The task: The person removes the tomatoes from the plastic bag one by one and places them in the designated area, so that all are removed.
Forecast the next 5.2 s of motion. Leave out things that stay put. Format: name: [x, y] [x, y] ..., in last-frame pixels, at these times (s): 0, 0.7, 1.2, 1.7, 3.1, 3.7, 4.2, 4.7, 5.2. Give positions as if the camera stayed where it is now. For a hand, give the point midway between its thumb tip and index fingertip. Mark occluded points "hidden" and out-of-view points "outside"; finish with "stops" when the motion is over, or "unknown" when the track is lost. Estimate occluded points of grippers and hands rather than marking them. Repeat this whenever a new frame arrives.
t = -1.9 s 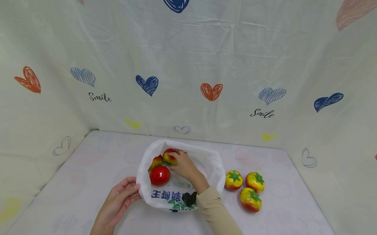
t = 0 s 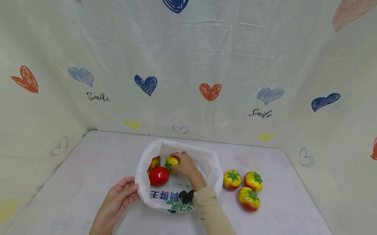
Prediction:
red and yellow tomato: [173, 164] [176, 171] [178, 172] [181, 173] [216, 187] [226, 193] [231, 195] [232, 197] [236, 202]
right hand: [168, 162] [172, 168] [173, 169] [179, 169] [218, 181] [230, 188] [237, 191] [239, 194] [241, 198]

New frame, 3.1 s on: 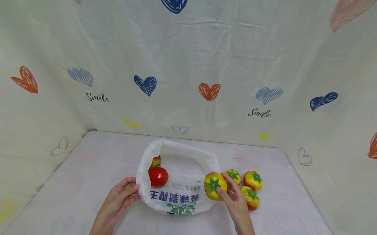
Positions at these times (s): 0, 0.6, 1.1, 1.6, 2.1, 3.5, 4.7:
red and yellow tomato: [216, 186] [226, 192] [230, 194] [232, 196] [236, 201] [229, 196] [229, 196]
right hand: [218, 180] [229, 187] [236, 190] [238, 193] [241, 197] [244, 199] [216, 195]

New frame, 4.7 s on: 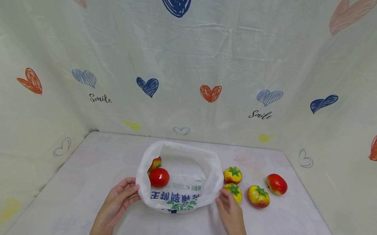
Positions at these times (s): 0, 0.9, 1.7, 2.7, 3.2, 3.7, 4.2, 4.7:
right hand: [217, 196] [203, 186] [173, 180] [156, 182] [151, 183] [147, 187] [149, 185] [154, 182]

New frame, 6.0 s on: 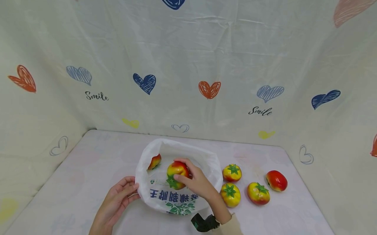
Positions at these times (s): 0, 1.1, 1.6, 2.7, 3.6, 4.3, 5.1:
red and yellow tomato: [178, 175] [216, 185] [233, 189] hidden [250, 209] stops
right hand: [172, 169] [217, 175] [237, 183] unknown

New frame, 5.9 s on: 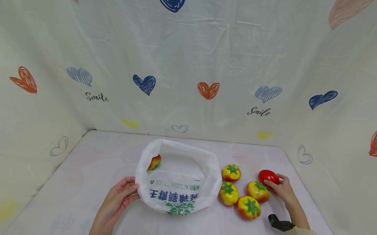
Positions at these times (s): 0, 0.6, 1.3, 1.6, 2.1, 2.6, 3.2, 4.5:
red and yellow tomato: [264, 177] [254, 175] [249, 176] stops

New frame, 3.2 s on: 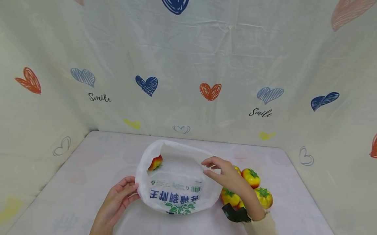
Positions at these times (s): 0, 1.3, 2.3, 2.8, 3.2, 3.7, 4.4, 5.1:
red and yellow tomato: [156, 163] [155, 164] [153, 165] [155, 167] [160, 168] [166, 169] [190, 169] [233, 174]
right hand: [201, 169] [152, 164] [150, 165] [153, 169] [157, 171] [164, 169] [193, 168] [237, 172]

